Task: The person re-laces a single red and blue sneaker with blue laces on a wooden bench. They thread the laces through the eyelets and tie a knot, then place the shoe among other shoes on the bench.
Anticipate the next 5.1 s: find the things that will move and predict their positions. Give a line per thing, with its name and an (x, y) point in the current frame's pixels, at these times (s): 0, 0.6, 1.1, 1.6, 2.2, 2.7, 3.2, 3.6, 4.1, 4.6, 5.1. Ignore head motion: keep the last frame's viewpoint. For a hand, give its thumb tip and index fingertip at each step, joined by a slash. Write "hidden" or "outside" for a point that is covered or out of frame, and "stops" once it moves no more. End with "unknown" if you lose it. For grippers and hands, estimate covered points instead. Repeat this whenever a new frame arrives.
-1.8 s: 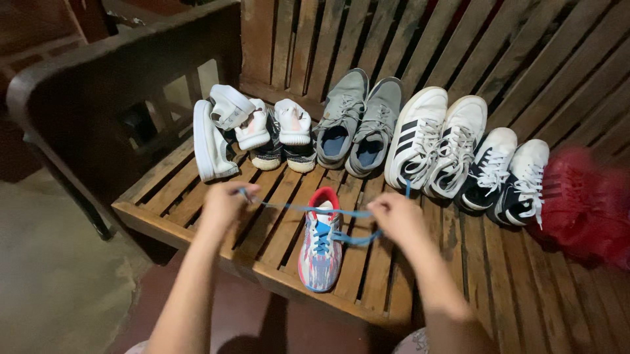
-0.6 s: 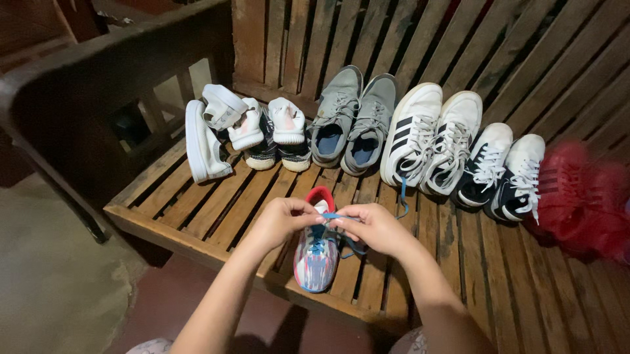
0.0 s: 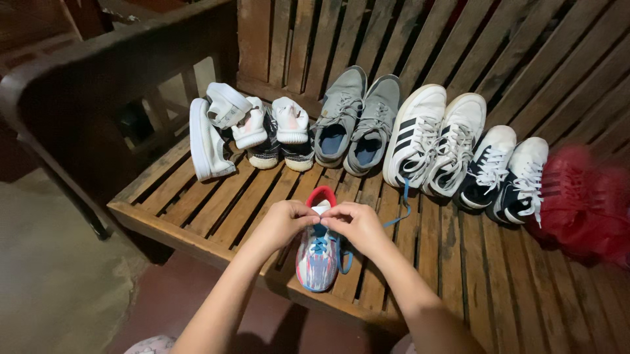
blue shoelace: (321, 231) (316, 237) (316, 238) (317, 239) (309, 225) (322, 229) (322, 228) (318, 230) (320, 232) (333, 217) (347, 213)
left hand: (316, 222)/(314, 219) (307, 235)/(304, 229) (306, 233)/(304, 230) (306, 231)/(304, 231) (218, 174)/(213, 170) (301, 228)/(297, 220) (218, 175)/(211, 169) (308, 231)/(299, 225) (310, 210)/(306, 209) (310, 195)/(315, 195) (316, 224)/(320, 212)
right hand: (324, 223)/(325, 219) (319, 231)/(320, 228) (321, 231)/(321, 228) (314, 233)/(315, 230) (341, 214)/(341, 211) (352, 249)/(346, 232) (367, 231)/(371, 232) (333, 231)/(338, 233) (328, 227)/(325, 213) (369, 190)/(362, 188) (471, 167)/(461, 166)

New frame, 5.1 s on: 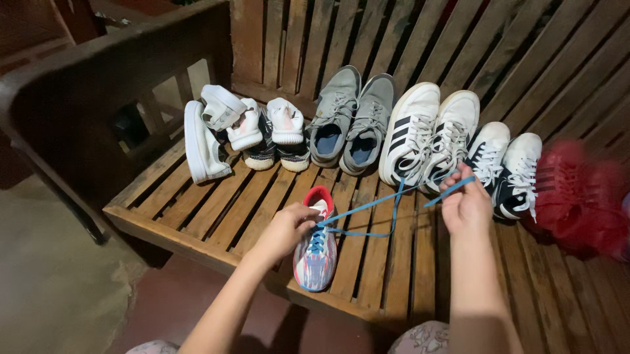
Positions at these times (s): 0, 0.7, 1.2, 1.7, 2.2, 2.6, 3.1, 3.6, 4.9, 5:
blue shoelace: (345, 214) (339, 233) (327, 219) (329, 221) (320, 229) (320, 208) (317, 219) (322, 226) (321, 236) (321, 236)
left hand: (313, 226)/(317, 214) (326, 225)/(327, 214) (320, 220)/(322, 211) (325, 222)/(326, 223) (327, 217)/(329, 216) (285, 207)/(282, 207) (298, 221)/(290, 219) (315, 227)/(315, 220) (315, 231)/(314, 226) (315, 231)/(315, 226)
right hand: (467, 166)/(457, 165) (368, 223)/(357, 212) (339, 216)/(336, 225) (338, 215)/(343, 228) (334, 218)/(336, 226) (355, 209)/(358, 220) (340, 220)/(341, 226) (334, 222)/(326, 218) (333, 222)/(335, 217) (334, 225)/(335, 221)

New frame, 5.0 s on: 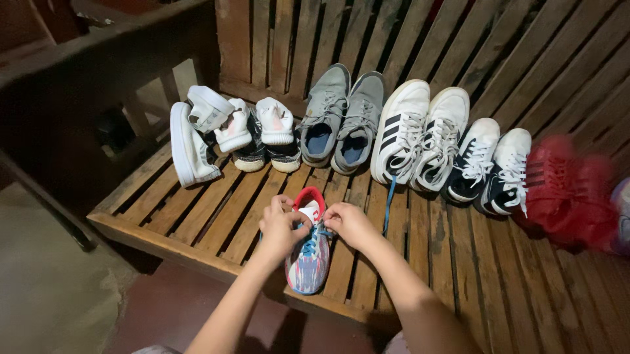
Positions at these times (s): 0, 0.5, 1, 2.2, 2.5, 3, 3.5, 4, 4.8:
blue shoelace: (314, 236) (315, 238) (328, 229) (329, 227) (320, 232) (310, 225) (297, 207) (311, 223) (317, 228)
left hand: (308, 231)/(307, 226) (316, 229)/(314, 226) (297, 208)/(300, 207) (297, 217)/(300, 208) (301, 219)/(302, 212) (308, 216)/(311, 211) (238, 163)/(252, 168) (239, 188)/(231, 169) (290, 218)/(286, 223)
right hand: (327, 224)/(328, 220) (326, 226)/(325, 224) (423, 176)/(420, 173) (368, 203)/(372, 195) (332, 245)/(336, 237) (332, 203)/(321, 211) (320, 232)/(324, 214) (316, 222)/(323, 222) (345, 216)/(347, 207)

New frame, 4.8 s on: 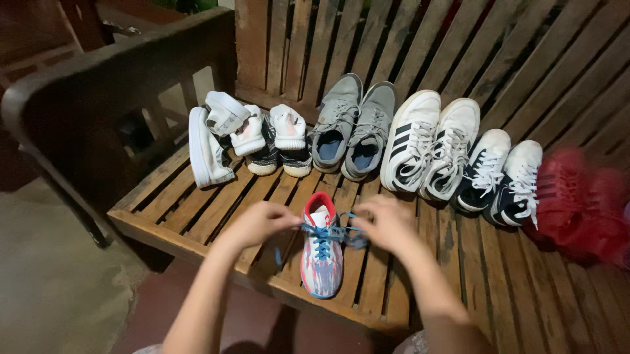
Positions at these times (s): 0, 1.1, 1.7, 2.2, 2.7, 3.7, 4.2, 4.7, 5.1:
blue shoelace: (324, 234) (322, 240) (322, 245) (324, 246) (317, 233) (321, 235) (318, 240) (314, 240) (312, 241)
left hand: (298, 223)/(294, 227) (315, 224)/(314, 231) (309, 235)/(305, 228) (309, 231)/(304, 227) (225, 180)/(221, 175) (265, 204)/(263, 187) (310, 225)/(308, 223) (306, 221)/(298, 225) (315, 212)/(311, 213)
right hand: (352, 223)/(353, 214) (324, 226)/(323, 221) (322, 231)/(324, 229) (318, 232)/(319, 228) (337, 220)/(331, 215) (341, 228)/(344, 230) (331, 226)/(334, 230) (328, 223)/(331, 225) (319, 229)/(315, 214)

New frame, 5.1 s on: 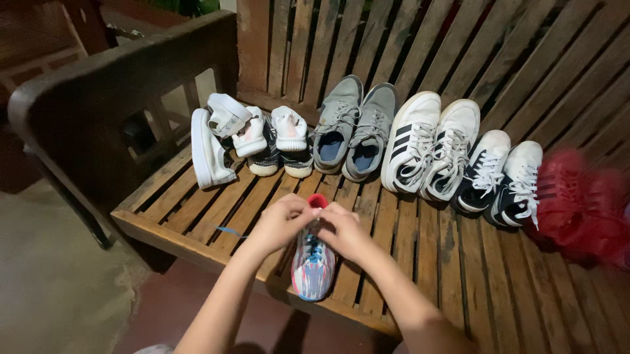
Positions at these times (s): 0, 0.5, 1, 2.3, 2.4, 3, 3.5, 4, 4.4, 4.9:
blue shoelace: (313, 243) (332, 216) (340, 238) (316, 245) (325, 224) (328, 230) (318, 227) (322, 228) (319, 232) (316, 238)
left hand: (316, 214)/(312, 216) (315, 218)/(318, 212) (321, 227)/(321, 223) (322, 227)/(321, 220) (313, 219)/(312, 215) (327, 236)/(328, 232) (297, 226)/(301, 221) (314, 233)/(316, 232) (321, 227)/(325, 218) (311, 219)/(311, 215)
right hand: (320, 231)/(316, 217) (364, 195)/(357, 192) (379, 221)/(372, 213) (332, 221)/(334, 235) (338, 220)/(340, 235) (332, 213)/(333, 227) (349, 230)/(349, 237) (335, 228)/(333, 233) (332, 222)/(328, 218) (330, 224)/(324, 215)

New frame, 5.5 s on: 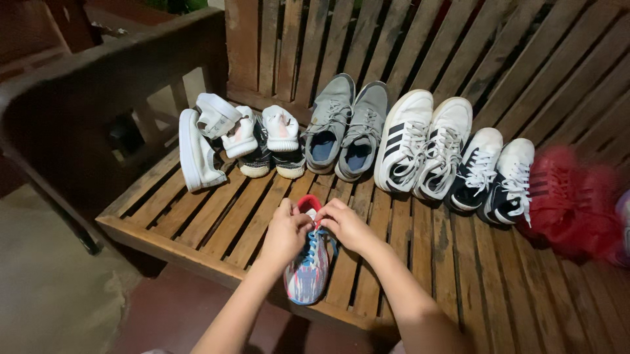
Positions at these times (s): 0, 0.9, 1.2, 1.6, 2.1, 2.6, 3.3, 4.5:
blue shoelace: (314, 239) (311, 242) (309, 243) (324, 206) (309, 209) (314, 215) (307, 211) (308, 229)
left hand: (310, 226)/(309, 222) (310, 230)/(307, 224) (310, 225)/(307, 221) (322, 210)/(323, 207) (273, 171)/(285, 173) (285, 192)/(287, 193) (322, 236)/(321, 227) (305, 212)/(308, 219)
right hand: (321, 223)/(319, 219) (316, 222)/(319, 219) (319, 226)/(322, 225) (345, 193)/(335, 195) (325, 213)/(325, 212) (344, 210)/(349, 200) (329, 222)/(327, 233) (315, 217)/(316, 222)

